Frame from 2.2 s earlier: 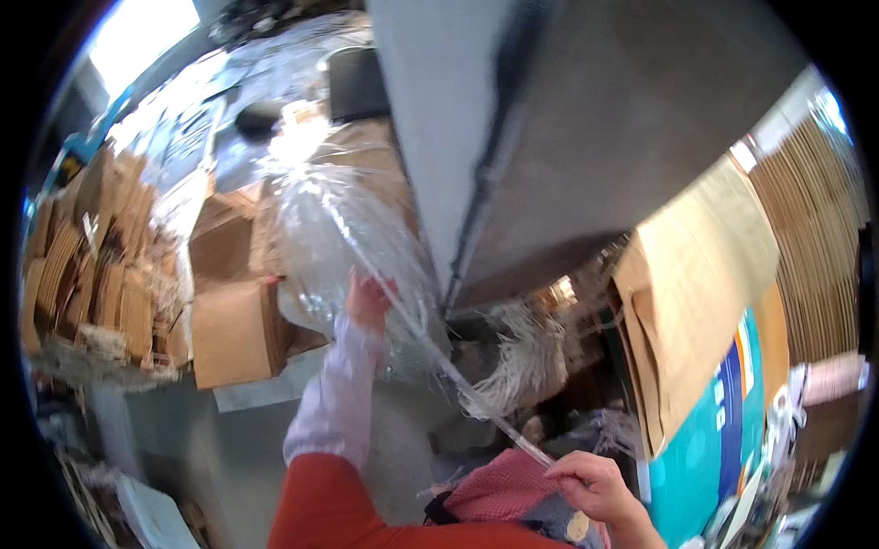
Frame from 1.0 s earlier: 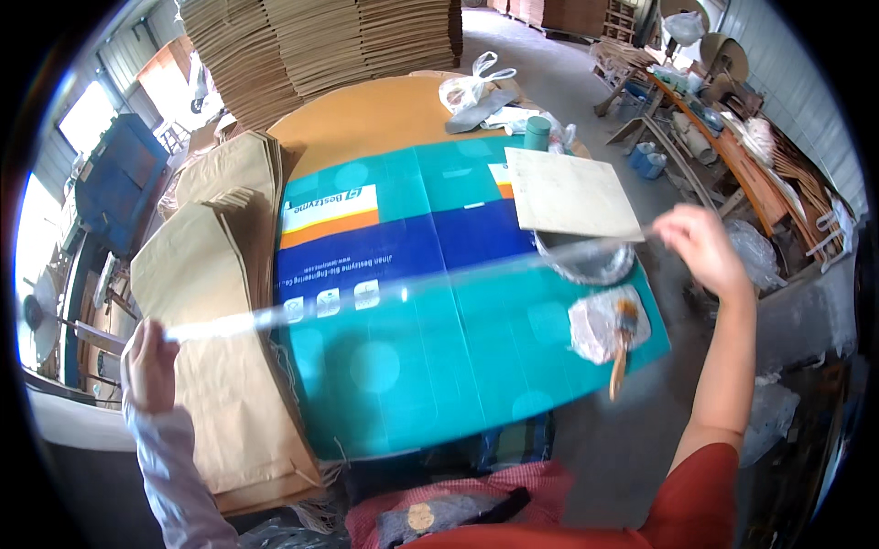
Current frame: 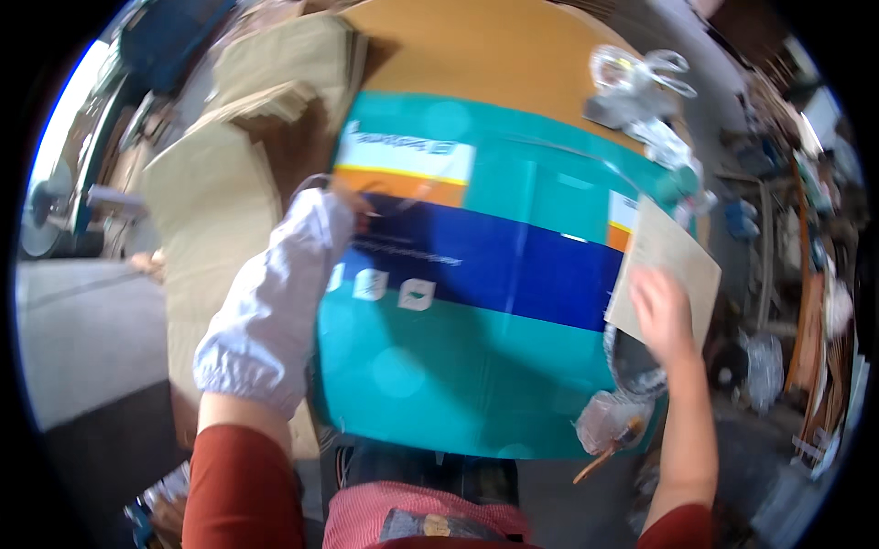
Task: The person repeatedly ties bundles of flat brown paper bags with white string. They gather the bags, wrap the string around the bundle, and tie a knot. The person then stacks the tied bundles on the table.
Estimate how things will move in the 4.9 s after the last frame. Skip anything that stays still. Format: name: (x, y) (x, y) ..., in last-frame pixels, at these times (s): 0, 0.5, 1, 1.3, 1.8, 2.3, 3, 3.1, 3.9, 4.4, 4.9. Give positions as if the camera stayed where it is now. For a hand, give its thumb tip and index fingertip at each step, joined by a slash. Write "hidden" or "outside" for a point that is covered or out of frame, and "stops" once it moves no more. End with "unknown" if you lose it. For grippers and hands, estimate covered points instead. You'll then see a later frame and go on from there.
clear plastic tying strip: (497, 140) (464, 163) stops
bundle of flat brown paper bags: (220, 254) (220, 254) (247, 275) (244, 269) (256, 267) (282, 263) (195, 287) (206, 343) (232, 500) (227, 451) (227, 433)
left hand: (384, 200)/(380, 206) (335, 293)/(325, 265) (196, 293)/(195, 304) (192, 281)/(199, 295) (197, 282)/(205, 301) (214, 291)/(226, 303) (253, 368)/(284, 349) (293, 378)/(324, 369) (228, 487)/(216, 468) (171, 422)/(169, 406) (171, 407)/(166, 393)
right hand: (647, 297)/(646, 283) (387, 438)/(385, 418) (298, 348)/(323, 333) (281, 360)/(307, 368) (309, 356)/(334, 358) (352, 252)/(378, 238) (148, 281)/(147, 246) (155, 389)/(131, 353) (290, 506)/(287, 504) (296, 462)/(275, 462) (271, 430)/(252, 427)

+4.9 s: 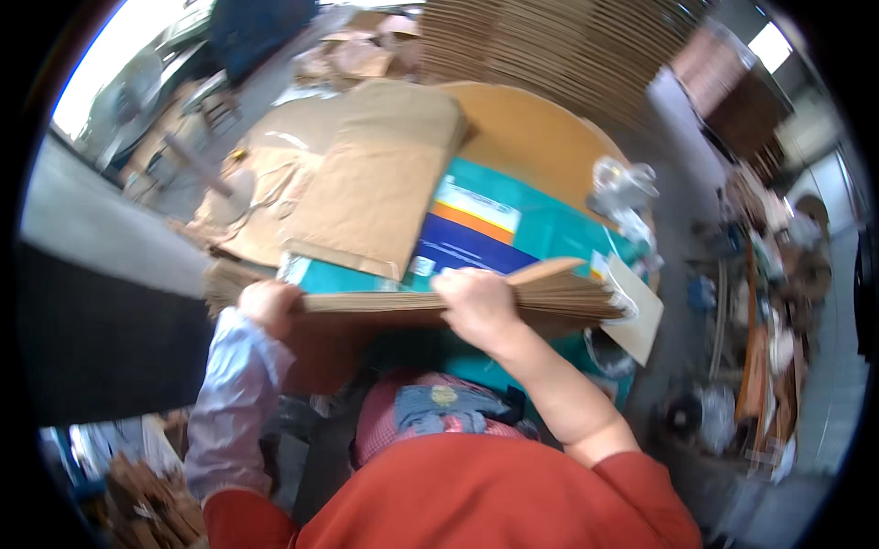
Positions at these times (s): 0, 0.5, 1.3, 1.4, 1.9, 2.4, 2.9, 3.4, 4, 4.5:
bundle of flat brown paper bags: (405, 313) (439, 299) (432, 285) (436, 281) (434, 277) (433, 280) (429, 282) (406, 293) (407, 335) (436, 334)
left hand: (297, 318)/(297, 305) (368, 326)/(361, 294) (380, 311)/(370, 284) (377, 311)/(367, 283) (385, 299)/(376, 273) (388, 303)/(377, 277) (385, 305)/(374, 287) (397, 301)/(387, 288) (282, 371)/(282, 369) (334, 312)/(339, 294)
right hand: (446, 308)/(446, 298) (570, 317)/(628, 278) (557, 225)/(527, 219) (544, 223)/(513, 220) (551, 226)/(526, 221) (556, 240)/(523, 233) (582, 233)/(559, 216) (445, 279)/(436, 264) (498, 333)/(500, 332) (531, 363)/(537, 360)

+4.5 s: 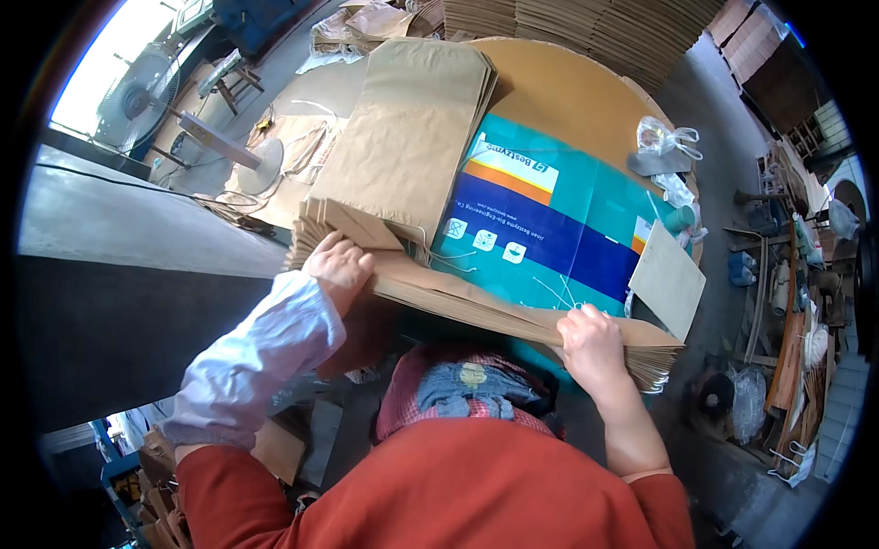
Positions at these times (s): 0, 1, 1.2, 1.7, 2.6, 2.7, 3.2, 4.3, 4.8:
bundle of flat brown paper bags: (467, 305) (510, 319) (501, 306) (532, 305) (520, 299) (537, 301) (552, 296) (543, 298) (545, 296)
left hand: (360, 279)/(365, 261) (407, 267)/(421, 243) (418, 286)/(424, 257) (433, 293)/(442, 255) (440, 296)/(446, 259) (444, 296)/(445, 260) (445, 292)/(428, 264) (436, 293)/(426, 267) (455, 300)/(427, 271)
right hand: (567, 341)/(573, 338) (545, 331)/(551, 326) (672, 361)/(675, 299) (675, 287)/(637, 280) (659, 313)/(639, 290) (654, 316)/(630, 293) (672, 333)/(651, 299) (650, 302)/(639, 299) (641, 289)/(645, 284)

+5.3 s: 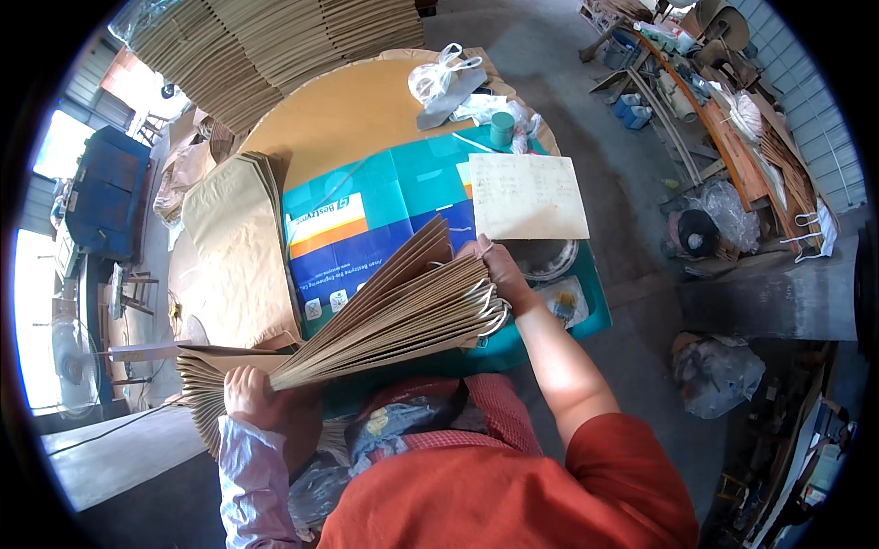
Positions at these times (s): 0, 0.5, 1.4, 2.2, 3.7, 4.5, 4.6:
bundle of flat brown paper bags: (350, 340) (348, 341) (349, 343) (350, 344) (339, 345) (299, 393) (302, 393)
left hand: (288, 392)/(263, 382) (288, 393)/(264, 383) (285, 393)/(264, 383) (285, 393)/(264, 384) (298, 387)/(275, 378) (255, 420)/(247, 417) (256, 420)/(249, 416)
right hand: (467, 251)/(459, 257) (447, 257)/(443, 251) (449, 256)/(447, 246) (448, 257)/(443, 250) (448, 323)/(445, 222) (364, 371)/(360, 367) (367, 372)/(362, 368)

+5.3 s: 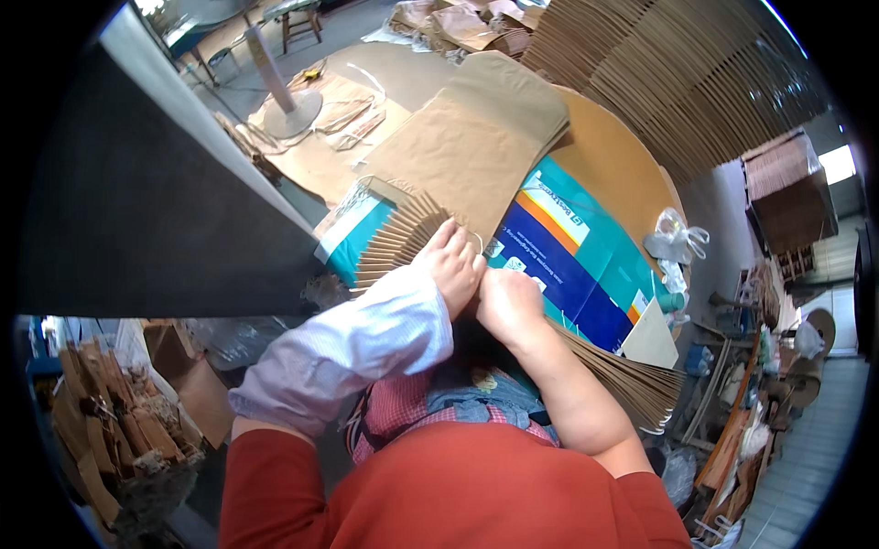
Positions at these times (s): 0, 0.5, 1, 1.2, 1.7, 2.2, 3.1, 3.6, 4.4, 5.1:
bundle of flat brown paper bags: (508, 309) (479, 287) (454, 294) (455, 294) (456, 296) (457, 298) (460, 298) stops
left hand: (463, 283)/(471, 259) (404, 340)/(365, 282) (369, 378)/(365, 364) (369, 370)/(370, 358) (370, 354)/(371, 340) (367, 337)/(362, 319) (369, 298)/(371, 283) (378, 294)/(373, 296) (384, 274)/(384, 274) (392, 254)/(398, 241)
right hand: (489, 297)/(489, 289) (479, 309)/(490, 294) (478, 309)/(490, 291) (479, 308)/(489, 291) (481, 307)/(490, 289) (481, 310)/(487, 290) (485, 316)/(487, 290) (485, 314)/(485, 288) (490, 315)/(483, 288) (484, 322)/(484, 291)

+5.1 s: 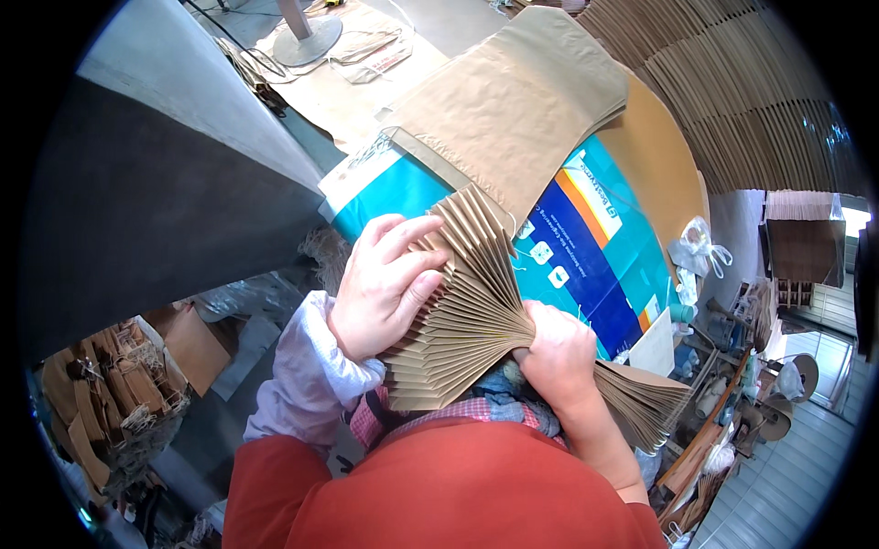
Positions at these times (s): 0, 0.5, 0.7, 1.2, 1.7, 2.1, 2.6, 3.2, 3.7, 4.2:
clear plastic tying strip: hidden hidden hidden hidden hidden hidden hidden (607, 236) (612, 193) (577, 278)
bundle of flat brown paper bags: (511, 325) (515, 328) (515, 328) (523, 341) (549, 346) (550, 358) (527, 335) (557, 338) (558, 339) (565, 342)
flat brown paper bag: hidden hidden hidden hidden (556, 310) (673, 189) (528, 59) (529, 114) stops
left hand: (436, 272)/(444, 251) (452, 259)/(466, 230) (459, 264)/(471, 237) (494, 335)/(489, 271) (497, 331)/(509, 311) (486, 341)/(483, 332) (486, 355)/(481, 349) (490, 360)/(492, 352) (489, 359)/(491, 352) (502, 359)/(502, 354)
right hand: (520, 341)/(527, 308) (522, 338)/(524, 314) (519, 341)/(523, 314) (518, 339)/(522, 316) (575, 328)/(577, 317) (719, 189)/(707, 178) (634, 62)/(627, 58) (563, 249)/(572, 231) (572, 191)/(574, 177) (526, 251)/(528, 248)

